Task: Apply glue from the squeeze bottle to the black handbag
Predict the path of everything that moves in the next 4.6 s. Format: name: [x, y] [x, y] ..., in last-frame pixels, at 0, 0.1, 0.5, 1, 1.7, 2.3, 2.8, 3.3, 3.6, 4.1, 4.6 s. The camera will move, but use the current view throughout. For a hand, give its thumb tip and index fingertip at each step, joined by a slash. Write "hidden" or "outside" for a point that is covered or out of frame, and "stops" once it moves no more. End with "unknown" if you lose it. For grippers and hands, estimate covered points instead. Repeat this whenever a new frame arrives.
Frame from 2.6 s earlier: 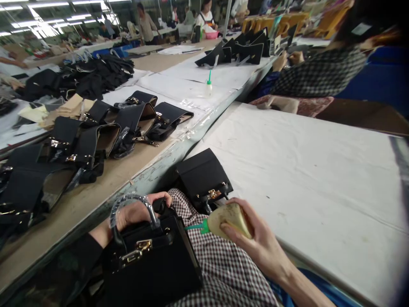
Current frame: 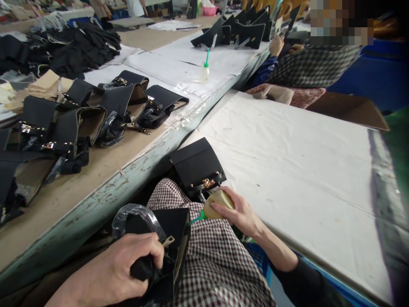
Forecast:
yellow glue squeeze bottle with green nozzle: [217, 205] [219, 205] [221, 211] [224, 220] [229, 251] [226, 224] [226, 228] [251, 232] [236, 252] [242, 275] [293, 222]
black handbag with gold clasp: [160, 247] [160, 248] [161, 250] [160, 252] [158, 250] [161, 250] [162, 249] [157, 249] [155, 250] [155, 251] [131, 259]
left hand: [132, 277]/[153, 270] [132, 276]/[153, 268] [135, 280]/[156, 272] [137, 282]/[157, 276] [139, 272]/[156, 267] [142, 273]/[159, 269] [142, 274]/[158, 268] [136, 269]/[148, 261] [132, 275]/[142, 266] [133, 276]/[147, 264] [125, 237]/[123, 226]
right hand: [213, 203]/[215, 194] [216, 202]/[217, 197] [217, 209]/[220, 203] [222, 214]/[224, 214] [228, 243]/[222, 242] [222, 222]/[225, 214] [220, 229]/[224, 215] [251, 225]/[236, 220] [237, 250]/[227, 228] [237, 290]/[232, 234] [294, 216]/[269, 206]

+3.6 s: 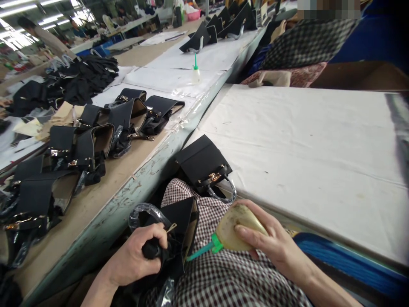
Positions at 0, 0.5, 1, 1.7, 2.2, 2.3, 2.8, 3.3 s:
yellow glue squeeze bottle with green nozzle: [239, 229] [241, 243] [288, 195] [264, 193] [235, 182] [233, 179] [231, 196] [232, 186]
black handbag with gold clasp: [169, 237] [170, 238] [149, 244] [171, 208] [175, 206] stops
left hand: [152, 259]/[159, 250] [154, 260]/[163, 248] [143, 226]/[139, 218] [153, 180]/[151, 180] [154, 174]/[157, 176] stops
right hand: [238, 226]/[230, 211] [238, 255]/[230, 211] [290, 190]/[265, 185] [267, 190]/[259, 182] [232, 182]/[239, 171] [230, 180]/[237, 169] [227, 195]/[234, 184] [229, 186]/[238, 175]

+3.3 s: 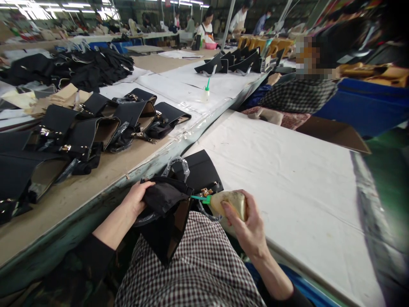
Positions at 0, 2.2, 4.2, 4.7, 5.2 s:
yellow glue squeeze bottle with green nozzle: [228, 205] [221, 235] [232, 227] [229, 234] [221, 255]
black handbag with gold clasp: [165, 216] [155, 205] hidden [147, 242] [148, 242]
left hand: [152, 177]/[154, 180] [130, 185]/[128, 180] unknown
right hand: [226, 204]/[235, 195] [223, 231]/[220, 226] [233, 222]/[233, 222] [230, 227]/[227, 229] [223, 247]/[218, 241]

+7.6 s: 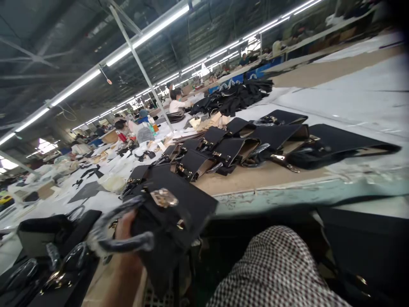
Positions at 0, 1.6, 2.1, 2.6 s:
black handbag with gold clasp: [364, 252] [364, 252] [340, 251] [298, 251]

